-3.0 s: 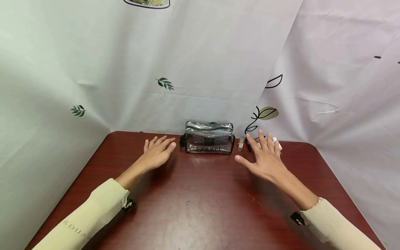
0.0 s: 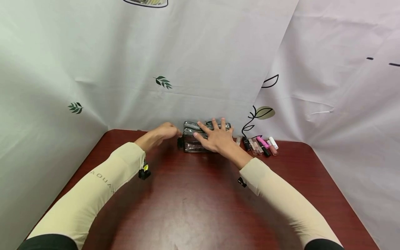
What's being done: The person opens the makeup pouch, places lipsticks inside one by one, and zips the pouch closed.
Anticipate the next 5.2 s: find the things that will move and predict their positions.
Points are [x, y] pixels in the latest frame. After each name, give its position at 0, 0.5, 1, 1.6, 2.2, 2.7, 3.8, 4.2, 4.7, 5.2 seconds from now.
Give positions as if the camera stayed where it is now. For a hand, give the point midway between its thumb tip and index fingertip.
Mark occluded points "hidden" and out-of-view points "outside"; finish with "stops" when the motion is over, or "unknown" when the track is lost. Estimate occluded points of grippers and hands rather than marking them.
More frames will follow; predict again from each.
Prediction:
left hand: [178, 134] [177, 129] [183, 125] [187, 126] [186, 128] [194, 129] [203, 126] [200, 127] stops

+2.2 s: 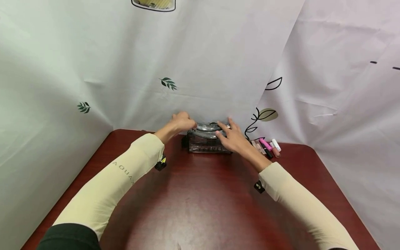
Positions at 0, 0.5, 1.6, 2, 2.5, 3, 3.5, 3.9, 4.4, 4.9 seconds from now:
left hand: [190, 128] [198, 129] [206, 127] [203, 128] stops
right hand: [214, 126] [214, 127] [214, 130] [214, 130] [211, 128] [206, 135] [203, 132] [206, 131] [216, 130] [230, 129]

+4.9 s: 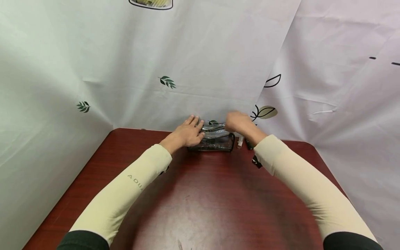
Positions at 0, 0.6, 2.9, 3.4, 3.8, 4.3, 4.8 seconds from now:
right hand: [230, 127] [237, 128] [237, 140] [262, 137] [278, 142] [282, 145] [284, 147]

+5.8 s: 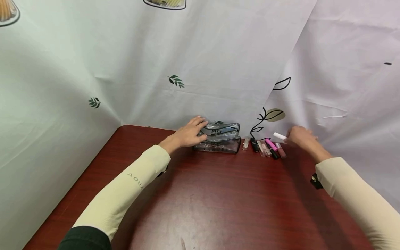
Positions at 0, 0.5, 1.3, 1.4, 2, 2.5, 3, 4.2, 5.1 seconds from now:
white lipstick tube: [281, 137] [274, 133] [253, 127] [249, 127] [234, 123] [223, 124] hidden [227, 149] [227, 149]
right hand: [287, 142] [279, 138] [257, 131] [253, 131] [238, 127] [226, 127] [223, 128] [245, 126] [268, 136]

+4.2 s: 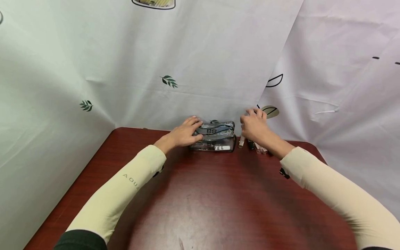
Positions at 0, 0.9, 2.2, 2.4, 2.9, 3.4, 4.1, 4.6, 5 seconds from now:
rose lip gloss with silver cap: [277, 149] [277, 149] [277, 149] [277, 149] [275, 145] [275, 144] [276, 142] [273, 136] [267, 130]
right hand: [240, 124] [262, 133] [281, 149] [282, 151] [279, 149] [279, 148] [280, 147] [276, 140] [270, 135]

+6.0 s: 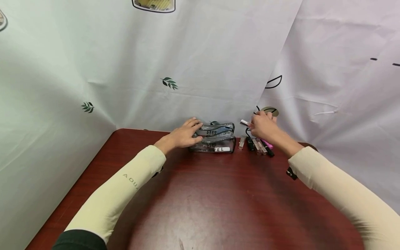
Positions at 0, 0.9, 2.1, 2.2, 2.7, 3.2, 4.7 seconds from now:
rose lip gloss with silver cap: [249, 125] [230, 124] [216, 129] [218, 145] stops
right hand: [249, 128] [231, 128] [215, 129] [216, 129] [220, 129] [230, 128] [262, 141]

